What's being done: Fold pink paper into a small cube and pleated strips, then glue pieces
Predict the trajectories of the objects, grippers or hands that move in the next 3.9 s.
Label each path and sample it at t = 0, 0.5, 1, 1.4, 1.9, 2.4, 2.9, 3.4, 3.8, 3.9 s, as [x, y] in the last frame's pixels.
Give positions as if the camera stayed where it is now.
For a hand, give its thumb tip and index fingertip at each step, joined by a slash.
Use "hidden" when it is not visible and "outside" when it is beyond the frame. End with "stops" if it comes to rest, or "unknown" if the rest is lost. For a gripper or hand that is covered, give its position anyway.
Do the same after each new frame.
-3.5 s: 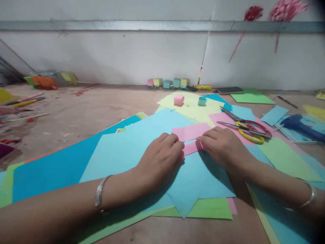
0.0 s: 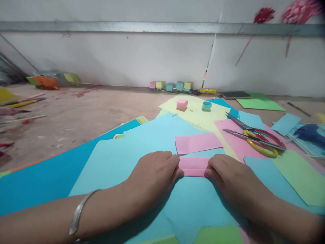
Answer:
left hand: [179, 168]/[170, 174] [178, 167]/[169, 172] [171, 174]/[167, 176] [170, 167]/[166, 174] [167, 167]/[163, 173] [162, 166]/[161, 171] [171, 168]/[168, 180] [176, 179]/[179, 187] [176, 182]/[177, 187] [180, 184]/[180, 186]
right hand: [208, 168]/[214, 177] [209, 168]/[214, 176] [210, 168]/[215, 176] [213, 167]/[214, 177] [211, 168]/[215, 177] [210, 169]/[216, 178] [211, 173]/[209, 181] [213, 194]/[194, 182] [226, 200]/[223, 203] [228, 203]/[226, 205]

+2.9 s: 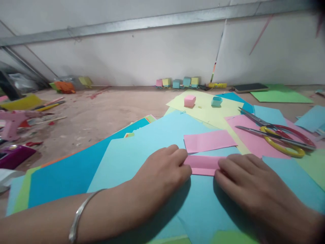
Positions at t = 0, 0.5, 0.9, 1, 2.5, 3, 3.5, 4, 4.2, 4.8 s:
folded pink paper strip: [202, 165] [203, 166] [203, 166] [203, 166] [212, 184] [203, 212] [208, 175] stops
left hand: [181, 168]/[179, 179] [187, 178]/[190, 187] [187, 181]/[188, 186] [190, 184]/[191, 185] [205, 189]/[200, 191] [199, 176]/[204, 181] [199, 179]/[195, 187] [195, 179]/[191, 187] [193, 177]/[192, 183] [193, 174]/[188, 178]
right hand: [225, 174]/[222, 182] [227, 196]/[206, 182] [242, 203]/[239, 206] [244, 206]/[242, 208] [240, 189]/[219, 174] [226, 216]/[211, 216] [219, 167]/[220, 171] [224, 176]/[228, 189] [224, 172]/[231, 183] [227, 169]/[238, 182]

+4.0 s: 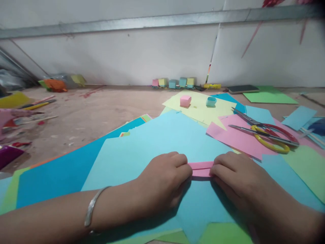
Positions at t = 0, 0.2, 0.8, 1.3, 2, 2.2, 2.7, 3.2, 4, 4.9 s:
folded pink paper strip: [201, 169] [202, 170] [202, 170] [202, 169] [202, 168] [203, 168] [204, 168] [203, 168] [202, 166] [201, 161]
left hand: [189, 176]/[185, 183] [187, 173]/[187, 179] [187, 170]/[183, 174] [186, 169]/[182, 175] [188, 173]/[200, 175] [193, 176]/[196, 175] [194, 181]/[203, 178] [197, 180]/[204, 176] [185, 178]/[183, 184] [186, 158]/[184, 163]
right hand: [216, 172]/[220, 184] [217, 168]/[223, 178] [220, 166]/[230, 177] [217, 168]/[227, 174] [224, 166]/[226, 170] [223, 168]/[225, 178] [247, 201]/[241, 200] [242, 198]/[242, 205] [244, 200]/[243, 210] [226, 171]/[223, 181]

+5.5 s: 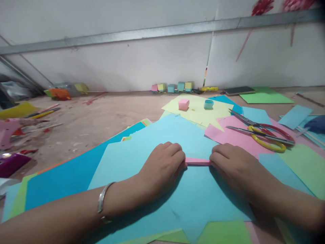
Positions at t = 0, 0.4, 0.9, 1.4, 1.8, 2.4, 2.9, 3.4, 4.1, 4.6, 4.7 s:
folded pink paper strip: [197, 162] [197, 163] [199, 171] [201, 184] [197, 161] [197, 146] [201, 118] [184, 126] [193, 119] stops
left hand: [186, 160]/[180, 165] [184, 161]/[189, 159] [193, 173]/[193, 171] [197, 180]/[190, 184] [191, 160]/[184, 161] [179, 140]/[180, 143] [192, 128]/[192, 127] [200, 125]/[196, 137] [208, 142]/[203, 140] [201, 144]/[205, 143] [200, 145]/[205, 141]
right hand: [215, 159]/[217, 168] [213, 162]/[209, 164] [215, 163]/[212, 173] [209, 178]/[213, 191] [216, 158]/[213, 166] [223, 152]/[216, 154] [214, 134]/[211, 144] [209, 145]/[200, 139] [205, 144]/[202, 146] [204, 146]/[204, 148] [204, 148]/[204, 152]

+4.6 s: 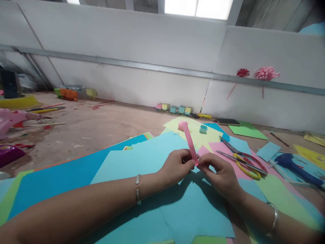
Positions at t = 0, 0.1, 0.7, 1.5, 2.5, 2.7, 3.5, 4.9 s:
folded pink paper strip: [190, 142] [192, 141] [197, 141] [196, 141] [202, 139] [203, 139] [198, 144] [198, 148]
left hand: [196, 163]/[199, 162] [195, 163]/[199, 160] [204, 166]/[199, 163] [205, 167]/[197, 163] [201, 165]/[198, 164] [200, 164]/[199, 164] [195, 164]/[197, 164] [204, 163]/[199, 169]
right hand: [199, 164]/[199, 166] [199, 166]/[198, 169] [199, 165]/[200, 169] [200, 163]/[198, 152] [201, 159]/[203, 167] [201, 160]/[203, 167] [203, 165]/[199, 161] [207, 167]/[202, 168]

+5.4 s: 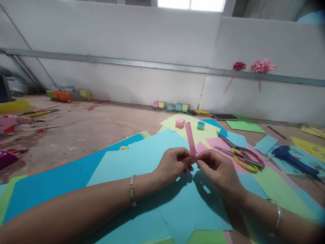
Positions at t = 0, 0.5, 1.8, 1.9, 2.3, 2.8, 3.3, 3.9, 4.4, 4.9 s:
folded pink paper strip: [191, 140] [192, 141] [206, 150] [208, 157] [205, 180] [196, 189] [199, 189] [201, 148] [203, 148] [199, 153]
left hand: [198, 159]/[194, 162] [197, 159]/[193, 161] [200, 163]/[195, 161] [200, 164]/[195, 161] [196, 165]/[195, 162] [200, 166]/[195, 161] [200, 161]/[194, 163] [200, 159]/[196, 161] [200, 163]/[197, 161] [200, 165]/[195, 163]
right hand: [198, 160]/[198, 160] [197, 161]/[197, 160] [196, 161]/[199, 161] [196, 162]/[200, 162] [198, 164]/[196, 164] [197, 162]/[198, 159] [201, 163]/[195, 166] [196, 159]/[198, 161] [193, 160]/[198, 159] [195, 165]/[199, 164]

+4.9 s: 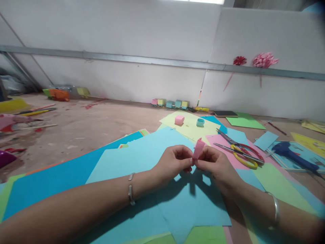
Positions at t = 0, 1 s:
folded pink paper strip: [198, 150] [196, 183]

